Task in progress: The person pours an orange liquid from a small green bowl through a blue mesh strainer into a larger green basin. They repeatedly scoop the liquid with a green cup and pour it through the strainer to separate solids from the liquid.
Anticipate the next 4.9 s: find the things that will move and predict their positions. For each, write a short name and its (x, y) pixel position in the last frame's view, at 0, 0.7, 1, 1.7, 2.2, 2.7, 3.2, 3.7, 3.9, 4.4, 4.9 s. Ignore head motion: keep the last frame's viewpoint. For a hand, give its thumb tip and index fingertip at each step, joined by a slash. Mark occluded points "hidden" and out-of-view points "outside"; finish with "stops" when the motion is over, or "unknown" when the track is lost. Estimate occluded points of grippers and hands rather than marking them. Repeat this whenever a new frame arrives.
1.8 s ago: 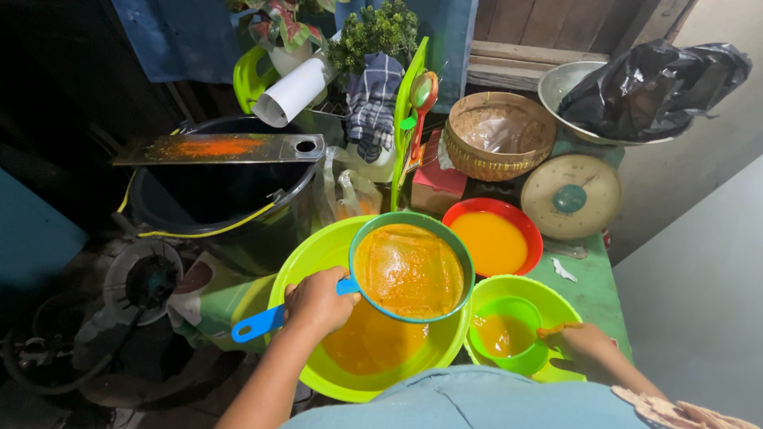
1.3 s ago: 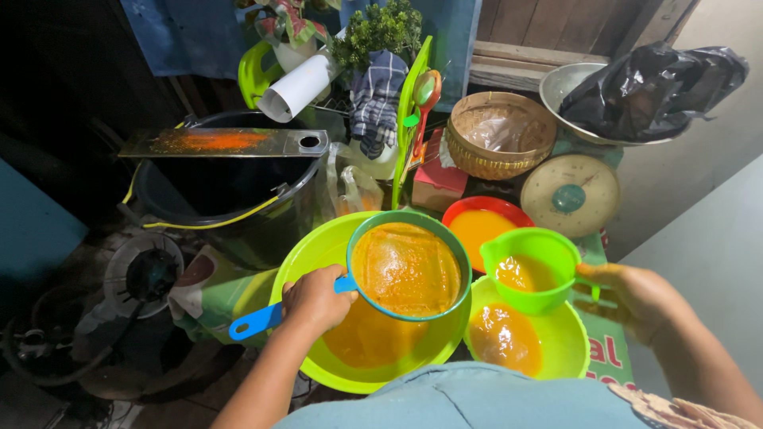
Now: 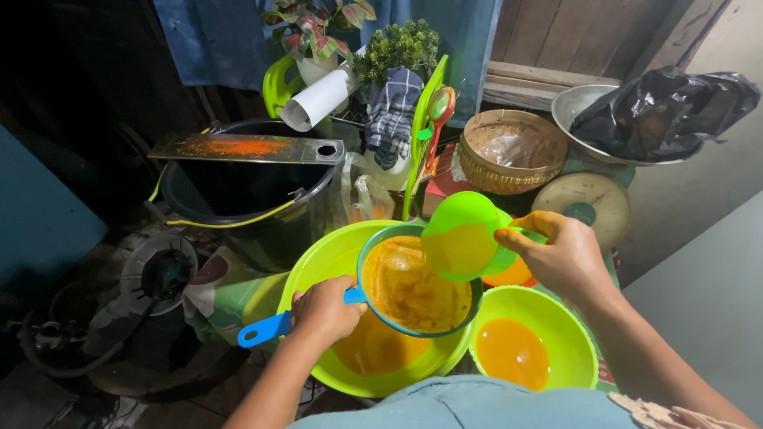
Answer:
right hand: (501, 236)/(517, 227) (493, 240)/(513, 228) (494, 242)/(513, 232) (494, 245)/(515, 233) (495, 245)/(516, 234) (495, 247)/(515, 235) (493, 249)/(512, 236) (492, 250)/(510, 236) stops

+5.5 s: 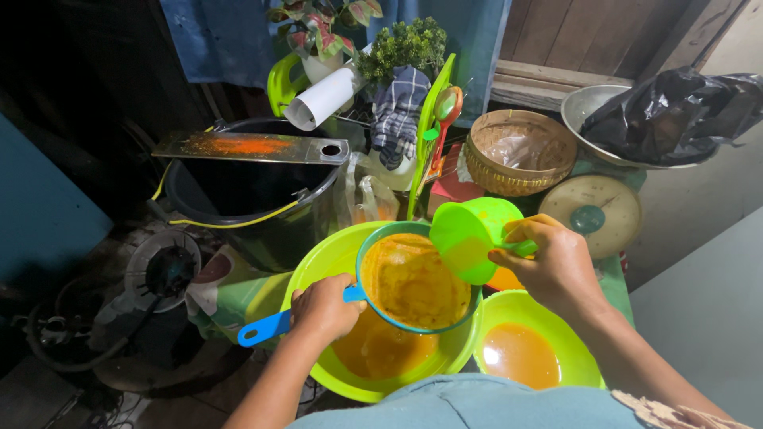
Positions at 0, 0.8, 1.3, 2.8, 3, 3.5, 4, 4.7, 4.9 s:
teal mesh strainer with blue handle: (418, 278) (422, 277) (424, 278) (405, 289) (399, 289) (391, 287) (399, 285) (406, 281) (407, 281)
green plastic cup with handle: (477, 240) (484, 237) (544, 306) (542, 305) (536, 267) (482, 251) (480, 252) (483, 247) (484, 244)
left hand: (363, 307)/(355, 290) (368, 306)/(360, 288) (369, 305)/(361, 286) (346, 309)/(340, 287) (339, 309)/(335, 290) (331, 304)/(327, 282) (337, 304)/(334, 281) (346, 301)/(342, 281) (346, 301)/(342, 277)
right hand: (494, 256)/(510, 239) (516, 253)/(527, 245) (564, 313)/(584, 313) (573, 319)/(577, 335) (573, 288)/(575, 299) (512, 271)/(522, 276) (509, 279)/(524, 275) (508, 274)/(533, 266) (508, 272)/(535, 262)

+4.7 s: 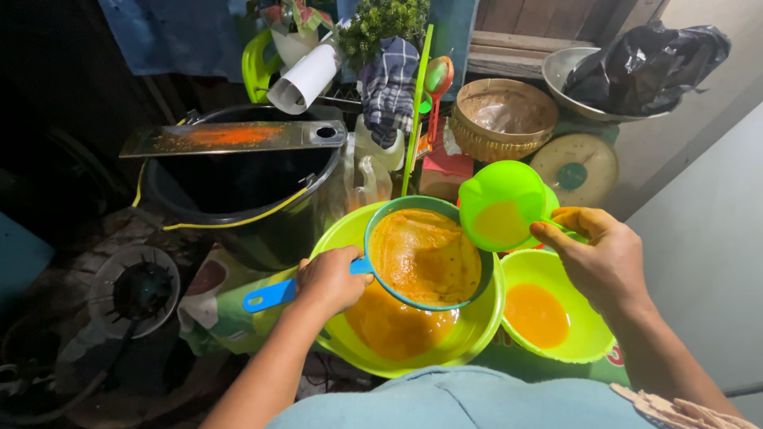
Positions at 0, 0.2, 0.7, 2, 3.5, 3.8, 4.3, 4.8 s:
green plastic cup with handle: (507, 206) (508, 204) (502, 202) (505, 220) (501, 218) (500, 216) (493, 217) (486, 217)
right hand: (538, 228)/(556, 218) (539, 225)/(558, 213) (532, 227)/(552, 215) (533, 244)/(554, 238) (526, 244)/(546, 235) (524, 244)/(544, 236) (515, 246)/(535, 238) (506, 251)/(528, 240)

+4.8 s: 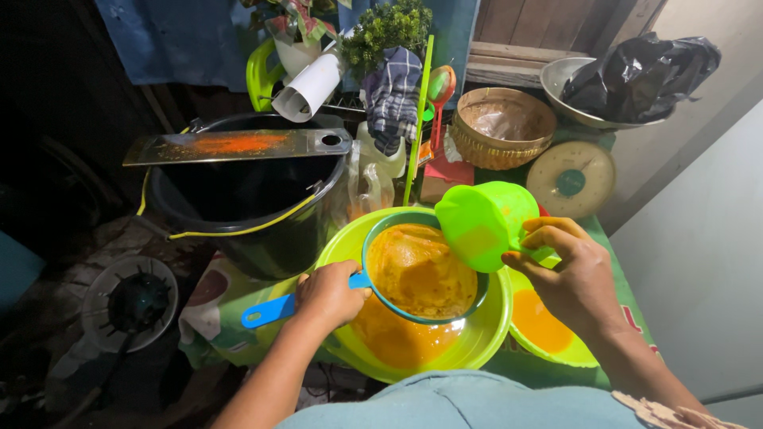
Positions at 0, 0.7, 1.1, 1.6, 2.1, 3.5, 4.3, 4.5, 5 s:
green plastic cup with handle: (486, 225) (480, 223) (477, 223) (525, 224) (562, 297) (558, 289) (519, 215) (505, 212) (486, 213)
right hand: (508, 259)/(528, 247) (499, 268)/(516, 255) (503, 256)/(518, 247) (563, 241)/(557, 244) (566, 311)/(585, 312) (583, 295)/(586, 305) (557, 236)/(555, 240) (539, 236)/(543, 236) (518, 243)/(529, 239)

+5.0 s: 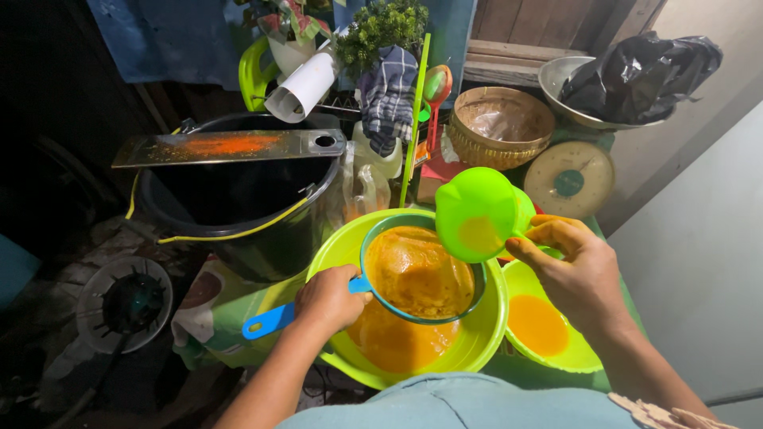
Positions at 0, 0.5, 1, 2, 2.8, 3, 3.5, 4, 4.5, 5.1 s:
green plastic cup with handle: (483, 214) (481, 217) (480, 218) (479, 216) (479, 217) (479, 217) (483, 217) (483, 213) (476, 213) (556, 239)
right hand: (515, 246)/(526, 242) (509, 249)/(523, 240) (504, 250)/(519, 242) (502, 249)/(519, 242) (501, 250)/(517, 241) (500, 250)/(517, 243) (502, 253)/(520, 246) (501, 257)/(517, 245) (495, 263)/(506, 250) (580, 253)/(587, 258)

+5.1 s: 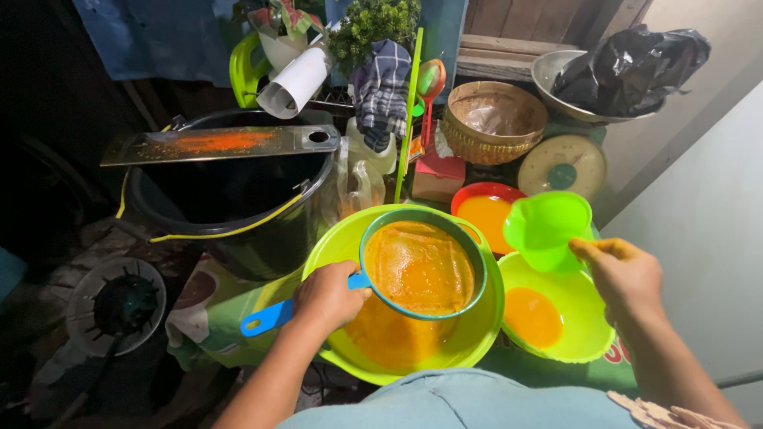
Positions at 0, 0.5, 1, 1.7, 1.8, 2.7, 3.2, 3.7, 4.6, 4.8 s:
green plastic cup with handle: (550, 231) (561, 304) (549, 297) (552, 272) (551, 250) (504, 227) (498, 227) (506, 221) (543, 302) (534, 301)
right hand: (573, 244)/(580, 249) (557, 313)/(576, 318) (538, 326)/(553, 323) (574, 288)/(575, 296) (575, 273)/(578, 279) (517, 263)/(535, 258) (510, 272)/(526, 263) (537, 257)/(549, 255) (540, 323)/(555, 320) (531, 327)/(544, 322)

